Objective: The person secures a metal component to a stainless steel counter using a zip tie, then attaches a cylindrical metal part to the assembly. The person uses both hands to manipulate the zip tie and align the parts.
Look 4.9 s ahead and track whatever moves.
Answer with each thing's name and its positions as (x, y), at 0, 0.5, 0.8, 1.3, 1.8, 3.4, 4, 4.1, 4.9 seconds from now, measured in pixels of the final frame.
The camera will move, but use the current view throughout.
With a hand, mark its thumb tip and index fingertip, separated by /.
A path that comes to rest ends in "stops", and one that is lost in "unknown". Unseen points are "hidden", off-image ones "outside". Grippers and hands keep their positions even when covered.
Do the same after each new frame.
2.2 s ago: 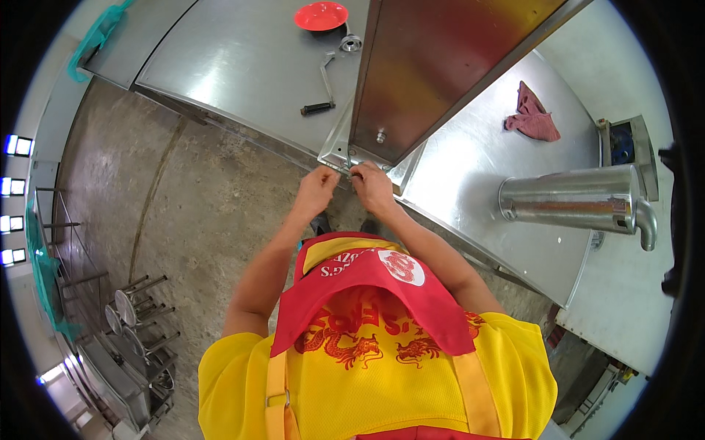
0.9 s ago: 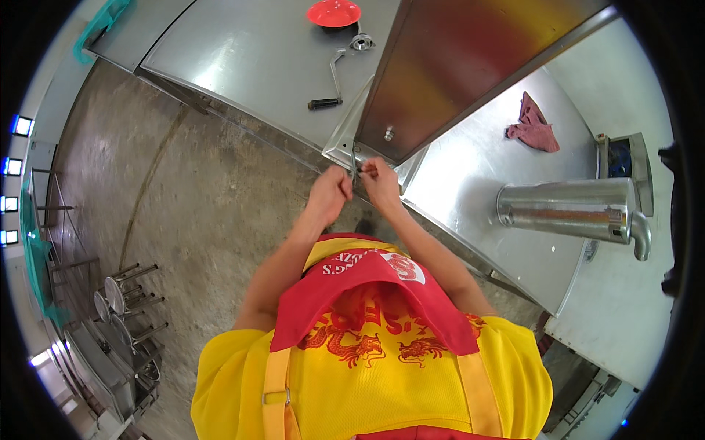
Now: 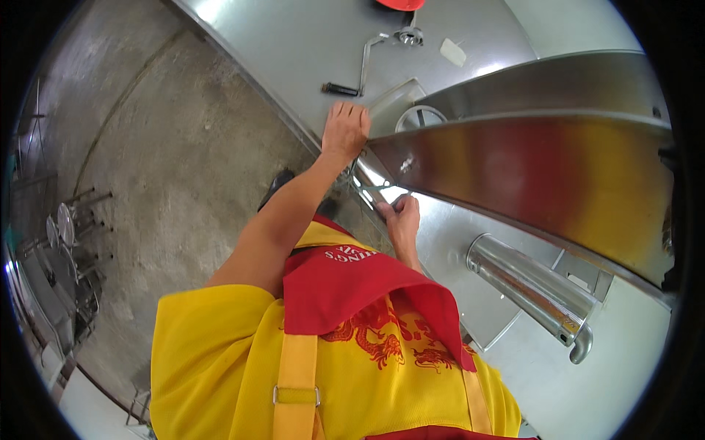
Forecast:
green tie cord: (368, 187) (366, 182) (368, 186) (356, 175) (360, 174) (363, 180) stops
round piston plate on rod: (420, 121) (420, 121) (420, 121) (420, 121) (420, 121) (420, 121) (420, 121) (420, 121) (425, 156)
left hand: (366, 114)/(363, 113) (369, 125)/(366, 118) (357, 148)/(359, 127) (352, 181)/(343, 174) (350, 195)/(352, 188) (371, 106)/(376, 111) (378, 104)/(385, 106) (383, 105)/(390, 106) (420, 141)/(413, 155)
right hand: (383, 205)/(400, 207) (376, 200)/(390, 208) (375, 203)/(389, 210) (349, 190)/(358, 182) (354, 181)/(356, 175) (422, 212)/(415, 204) (411, 151)/(395, 153) (415, 150)/(400, 152) (441, 184)/(435, 179)

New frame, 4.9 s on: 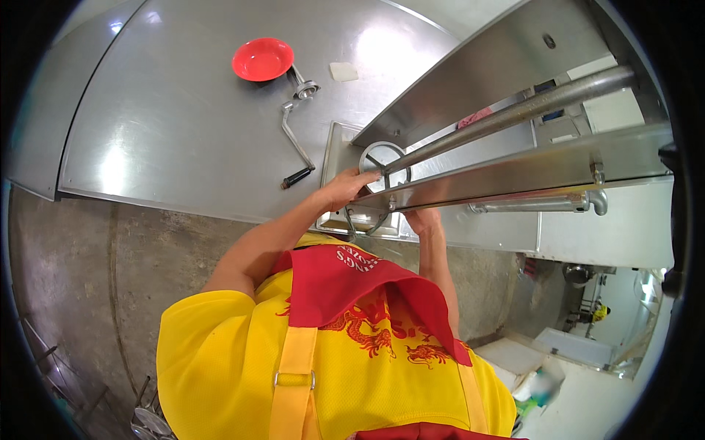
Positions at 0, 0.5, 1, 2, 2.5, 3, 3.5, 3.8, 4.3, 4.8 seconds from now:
metal crank with black grip: (295, 143) (295, 143) (295, 143) (355, 201) (657, 244) (670, 186) hidden hidden (627, 193) (627, 193)
steel cylinder with elbow spout: (529, 205) (529, 205) (529, 205) (529, 205) (529, 205) (529, 205) (529, 205) (529, 205) (529, 205) (537, 177)
round piston plate on rod: (384, 168) (403, 171) (575, 126) (568, 39) (606, 48) hidden hidden hidden hidden hidden
left hand: (378, 169)/(379, 179) (393, 168)/(395, 180) (579, 96)/(580, 126) unknown
right hand: (413, 180)/(405, 179) (428, 179)/(419, 173) (563, 208)/(558, 191) (355, 213)/(360, 200) (647, 254)/(631, 232) (664, 205)/(648, 172) (663, 210)/(663, 178) (668, 213)/(667, 180) (601, 235)/(595, 232) (607, 199)/(600, 181)

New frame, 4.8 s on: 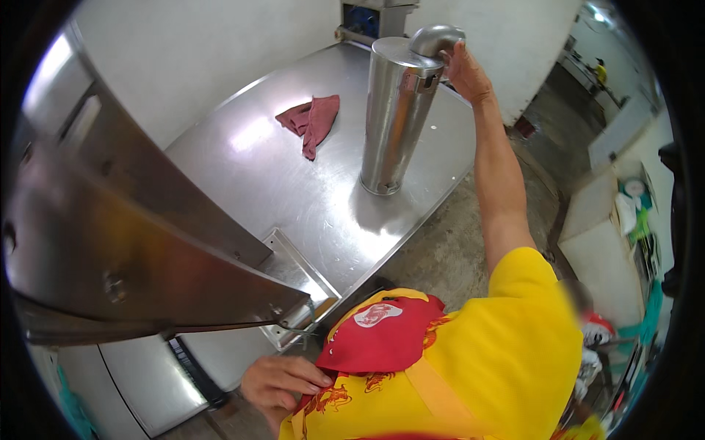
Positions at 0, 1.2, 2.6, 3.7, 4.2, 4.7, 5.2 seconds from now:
steel cylinder with elbow spout: (394, 115) (336, 234) (336, 255) (329, 251) (332, 251) (333, 238) (331, 243)
left hand: (287, 404)/(307, 385) (289, 270)/(290, 254) (293, 289)/(293, 271) (285, 285)/(286, 266) (291, 284)/(292, 269) (267, 360)/(268, 357) (235, 302)/(222, 297)
right hand: (460, 37)/(439, 30) (401, 158)/(390, 159) (392, 177)/(386, 185) (377, 157)/(370, 166) (383, 155)/(378, 162) (378, 138)/(375, 144) (373, 153)/(368, 161)

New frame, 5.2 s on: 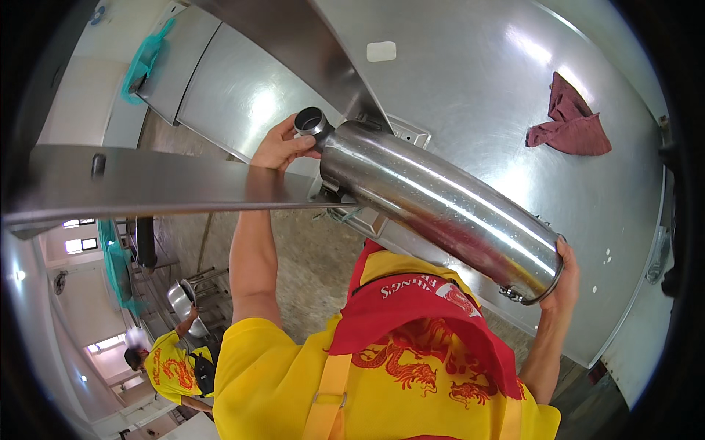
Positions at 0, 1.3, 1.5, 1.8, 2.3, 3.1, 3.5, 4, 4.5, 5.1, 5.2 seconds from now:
steel cylinder with elbow spout: (441, 209) (435, 211) (440, 213) (446, 221) (456, 204) (278, 100) (203, 112) stops
metal nozzle tube with locking ring: (335, 64) (335, 64) (335, 64) (335, 64) (335, 64) (335, 64) (335, 64) (346, 69) (323, 129) (318, 137) (315, 136)
left hand: (313, 135)/(317, 114) (300, 156)/(306, 121) (294, 141)/(305, 121) (286, 132)/(299, 120) (289, 125)/(296, 116) (286, 183)/(292, 183) (279, 142)/(286, 143) (339, 69)/(348, 59) (321, 134)/(332, 133) (328, 151)/(327, 148) (328, 150)/(324, 147)
right hand: (561, 240)/(550, 233) (554, 267)/(548, 255) (562, 264)/(556, 251) (577, 263)/(569, 247) (539, 347)/(568, 254) (221, 74)/outside (461, 164)/(520, 128) (382, 249)/(401, 238) (304, 198)/(317, 193) (336, 159)/(337, 149) (336, 159)/(338, 148)

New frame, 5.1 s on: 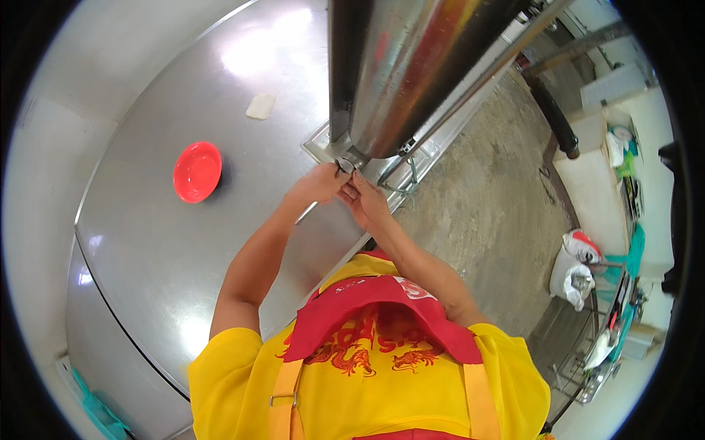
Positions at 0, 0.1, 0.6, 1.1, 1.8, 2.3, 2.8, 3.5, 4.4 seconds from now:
metal nozzle tube with locking ring: (328, 185) (326, 187) (321, 194) (317, 193) (321, 193) (325, 194) (338, 176) (317, 198) (325, 189)
left hand: (348, 177)/(339, 184) (348, 176)/(338, 187) (348, 171)/(340, 182) (341, 167)/(336, 178) (344, 167)/(341, 174) (342, 159)/(343, 170) (353, 174)/(336, 158) (357, 191)/(357, 166) (342, 155)/(337, 160)
right hand: (357, 173)/(345, 172) (357, 173)/(345, 171) (355, 172)/(344, 174) (355, 174)/(345, 172) (348, 179)/(344, 176) (349, 177)/(347, 176) (360, 177)/(349, 180) (362, 182)/(351, 183) (368, 188)/(356, 196)

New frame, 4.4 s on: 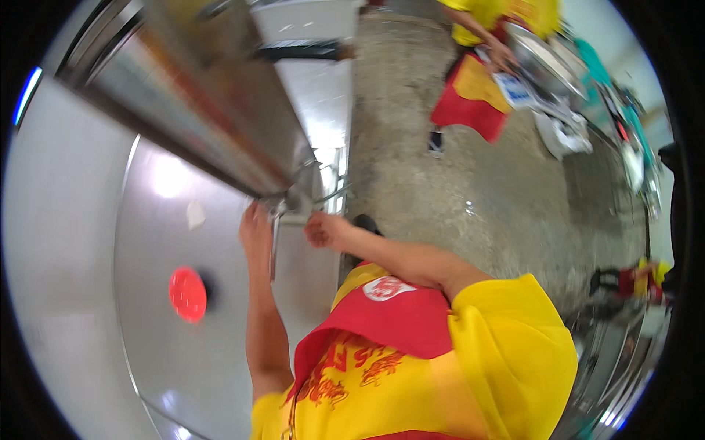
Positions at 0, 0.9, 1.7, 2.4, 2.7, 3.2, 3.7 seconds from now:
metal nozzle tube with locking ring: (275, 236) (275, 236) (275, 236) (263, 244) (269, 244) (268, 248) hidden
left hand: (264, 208)/(267, 213) (322, 232)/(316, 228) (323, 236)/(312, 222) (272, 206)/(281, 197) (280, 202)/(287, 194) (290, 206)/(293, 203) (285, 307)/(290, 307)
right hand: (312, 212)/(308, 225) (326, 209)/(320, 218) (297, 210)/(295, 200) (258, 225)/(252, 217) (260, 225)/(255, 217) (272, 229)/(267, 224) (450, 145)/(450, 142)

